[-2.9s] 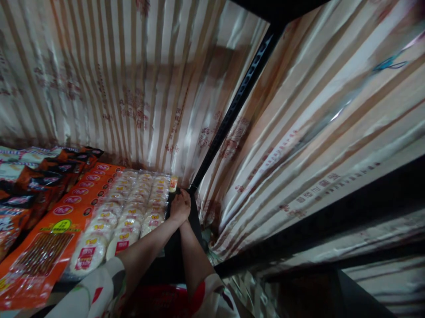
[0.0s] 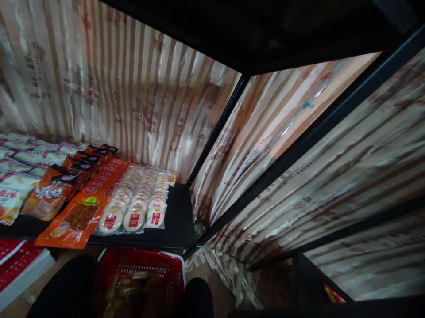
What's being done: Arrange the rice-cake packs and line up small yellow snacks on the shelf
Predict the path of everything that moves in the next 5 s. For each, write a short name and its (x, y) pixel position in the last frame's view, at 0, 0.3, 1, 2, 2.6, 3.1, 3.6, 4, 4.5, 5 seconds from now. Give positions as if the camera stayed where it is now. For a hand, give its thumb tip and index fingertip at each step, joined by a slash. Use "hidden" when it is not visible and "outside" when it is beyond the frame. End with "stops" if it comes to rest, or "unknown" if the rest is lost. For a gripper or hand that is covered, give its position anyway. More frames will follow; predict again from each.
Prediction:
small yellow snack packet: hidden hidden (137, 290) (145, 280) (152, 275) (162, 251) (170, 236) (174, 226) (179, 217) (181, 211)

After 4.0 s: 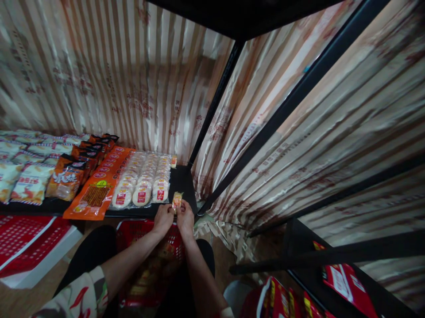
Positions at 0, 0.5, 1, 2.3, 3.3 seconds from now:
small yellow snack packet: (177, 201) (181, 193) (183, 189) (183, 173) (183, 163)
left hand: (171, 209)/(173, 208) (178, 201)/(180, 200) (182, 195)/(184, 196) (186, 177)/(192, 174) (186, 167)/(188, 165)
right hand: (179, 208)/(179, 200) (183, 200)/(184, 194) (183, 197)/(184, 191) (183, 181)/(185, 177) (183, 171)/(183, 168)

